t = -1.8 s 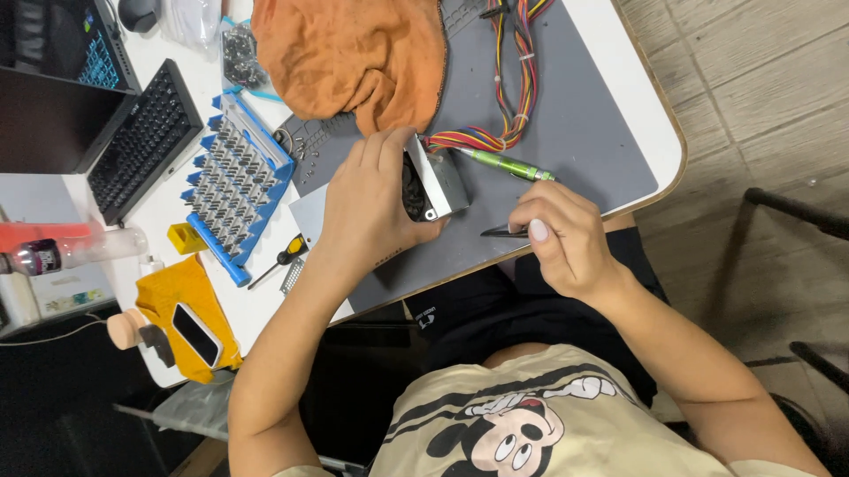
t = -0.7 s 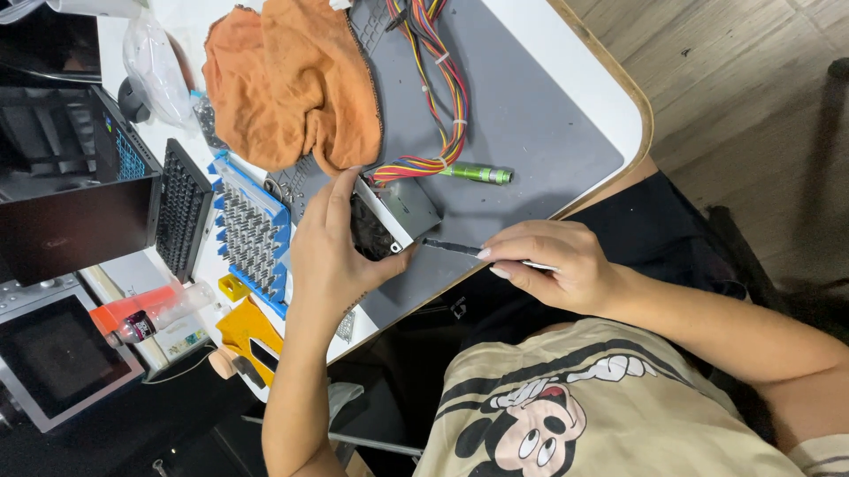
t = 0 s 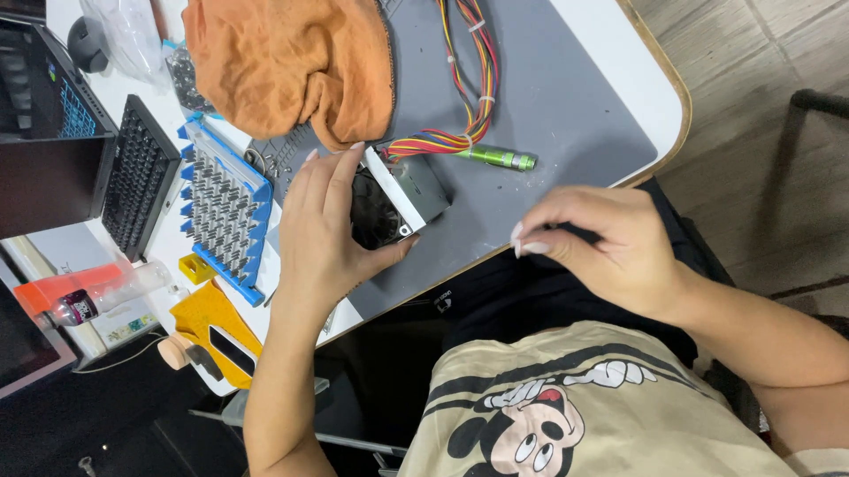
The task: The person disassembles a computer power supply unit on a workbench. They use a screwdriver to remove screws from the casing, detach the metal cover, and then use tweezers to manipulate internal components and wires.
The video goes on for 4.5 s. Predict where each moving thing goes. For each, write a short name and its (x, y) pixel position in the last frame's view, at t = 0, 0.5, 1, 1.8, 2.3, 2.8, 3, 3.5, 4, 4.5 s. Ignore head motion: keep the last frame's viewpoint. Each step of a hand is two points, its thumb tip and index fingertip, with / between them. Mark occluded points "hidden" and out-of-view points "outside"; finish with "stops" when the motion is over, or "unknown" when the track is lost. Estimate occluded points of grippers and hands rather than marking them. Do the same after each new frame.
power supply unit: (389, 208) (363, 192) (361, 187) (335, 213) (337, 217) (353, 205) (358, 197) (324, 214) stops
gray metal cover: (398, 199) (376, 183) (369, 173) (344, 201) (340, 215) (358, 182) (364, 175) (323, 211) stops
metal tweezers: (488, 237) (458, 239) (439, 217) (442, 203) (437, 206) (446, 177) (448, 173) (424, 194) (422, 213) (414, 220)
black cooling fan: (371, 212) (341, 182) (336, 177) (333, 165) (333, 166) (350, 167) (355, 167) (317, 157) stops
left hand: (413, 236)/(361, 147) (383, 226)/(351, 117) (377, 223)/(349, 104) (368, 218)/(335, 110) (366, 221)/(336, 112) (398, 197)/(316, 100) (399, 197)/(317, 107) (356, 209)/(326, 102) (352, 232)/(340, 109) (343, 228)/(355, 109)
right hand: (524, 236)/(521, 237) (478, 254)/(454, 226) (464, 232)/(452, 216) (489, 238)/(468, 220) (476, 222)/(459, 220) (480, 199)/(465, 191) (476, 198)/(468, 193) (440, 197)/(433, 197) (433, 219)/(429, 222) (420, 227)/(423, 235)

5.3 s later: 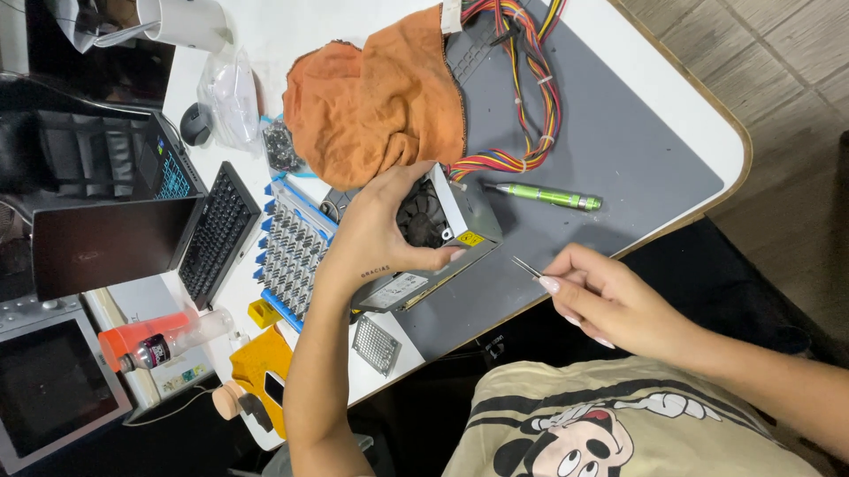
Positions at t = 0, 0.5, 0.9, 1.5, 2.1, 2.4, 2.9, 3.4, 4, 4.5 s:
power supply unit: (424, 245) (427, 252) (411, 260) (404, 276) (405, 282) (410, 305) (420, 323) (429, 298) (441, 261) (450, 251)
gray metal cover: (431, 238) (433, 245) (400, 272) (389, 286) (406, 266) (413, 290) (426, 303) (424, 289) (426, 251) (455, 230)
metal tweezers: (536, 273) (554, 262) (571, 248) (385, 316) (384, 297) (385, 323) (412, 370) (373, 337) (365, 278) (399, 246)
black cooling fan: (423, 216) (436, 238) (425, 242) hidden hidden hidden (404, 312) (405, 287) (428, 256) (440, 246)
left hand: (459, 261)/(433, 160) (473, 275)/(402, 191) (417, 320)/(329, 271) (418, 334)/(343, 288) (412, 353)/(368, 348) (436, 357)/(364, 318) (429, 365)/(376, 328) (423, 359)/(376, 311) (432, 325)/(375, 289) (440, 319)/(384, 284)
right hand: (553, 284)/(544, 290) (562, 278)/(555, 260) (550, 258)/(547, 240) (394, 336)/(388, 303) (419, 325)/(374, 294) (424, 350)/(379, 329) (432, 370)/(399, 359) (411, 362)/(386, 332) (425, 327)/(385, 296) (463, 310)/(419, 267)

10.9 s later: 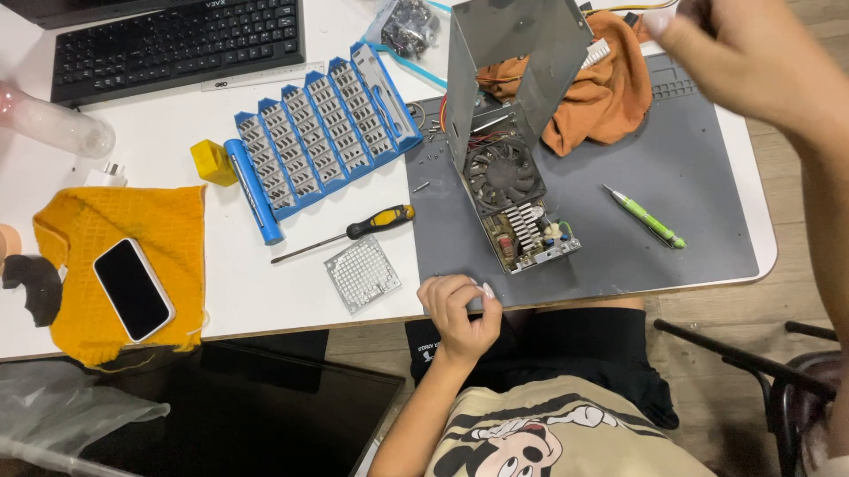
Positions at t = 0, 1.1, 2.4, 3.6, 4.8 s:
metal tweezers: hidden (625, 131) (618, 150) (619, 131) hidden
orange cloth: (590, 90) (590, 90) (590, 90) (590, 90) (710, 90)
left hand: (482, 292)/(478, 293) (505, 330)/(513, 334) (501, 325)/(506, 323) (507, 315)/(522, 316) (494, 317)/(495, 320)

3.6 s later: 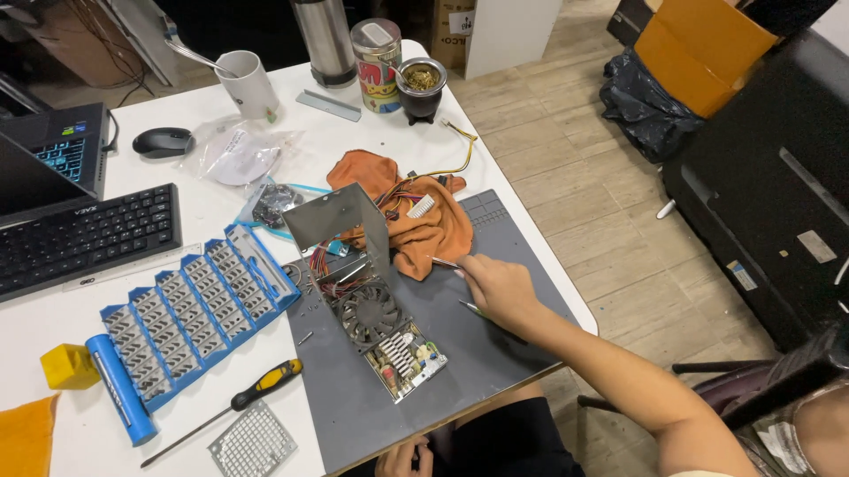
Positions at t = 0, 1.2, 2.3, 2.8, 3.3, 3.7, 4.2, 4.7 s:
metal tweezers: (448, 264) hidden (374, 352) (406, 326) (356, 332) (356, 335) (356, 324) (362, 326)
orange cloth: (422, 225) (467, 244) (376, 320) (386, 320) (362, 329) (348, 332) (354, 326) (356, 323)
left hand: (414, 446)/(427, 442) (406, 451)/(408, 454) (409, 451)/(407, 458) (401, 445)/(393, 430) (399, 438)/(392, 429) (385, 445)/(381, 441) (378, 446)/(375, 448) (379, 446)/(377, 453)
right hand: (463, 272)/(465, 269) (526, 239)/(529, 233) (401, 352)/(396, 352) (424, 320)/(427, 330) (370, 331)/(371, 331) (368, 335)/(371, 337) (367, 323)/(367, 322) (371, 327)/(372, 329)

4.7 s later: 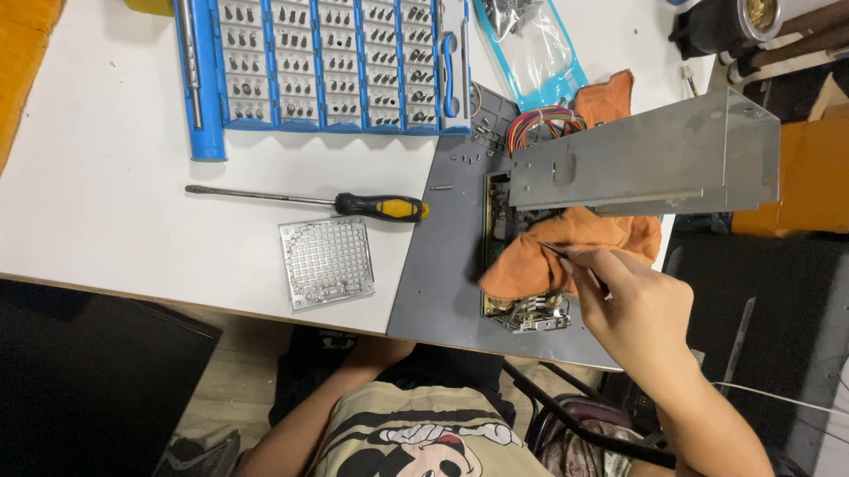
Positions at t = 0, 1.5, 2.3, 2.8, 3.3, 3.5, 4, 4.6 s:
metal tweezers: (562, 253) (602, 280) (603, 295) (611, 286) stops
orange cloth: (568, 249) (587, 269) (627, 268) (613, 251) stops
black cooling fan: (542, 229) (542, 229) (542, 229) (542, 232) (563, 243) (560, 238) (522, 251) (542, 244)
left hand: (397, 317)/(390, 321) (418, 346)/(417, 347) (505, 369)/(510, 372) (548, 281)/(542, 292) (579, 282)/(578, 285) (574, 280)/(571, 279) (512, 277)/(518, 286) (549, 271)/(545, 268)
right hand: (577, 264)/(575, 266) (607, 294)/(611, 289) (620, 311)/(619, 314) (611, 296)/(615, 294) stops

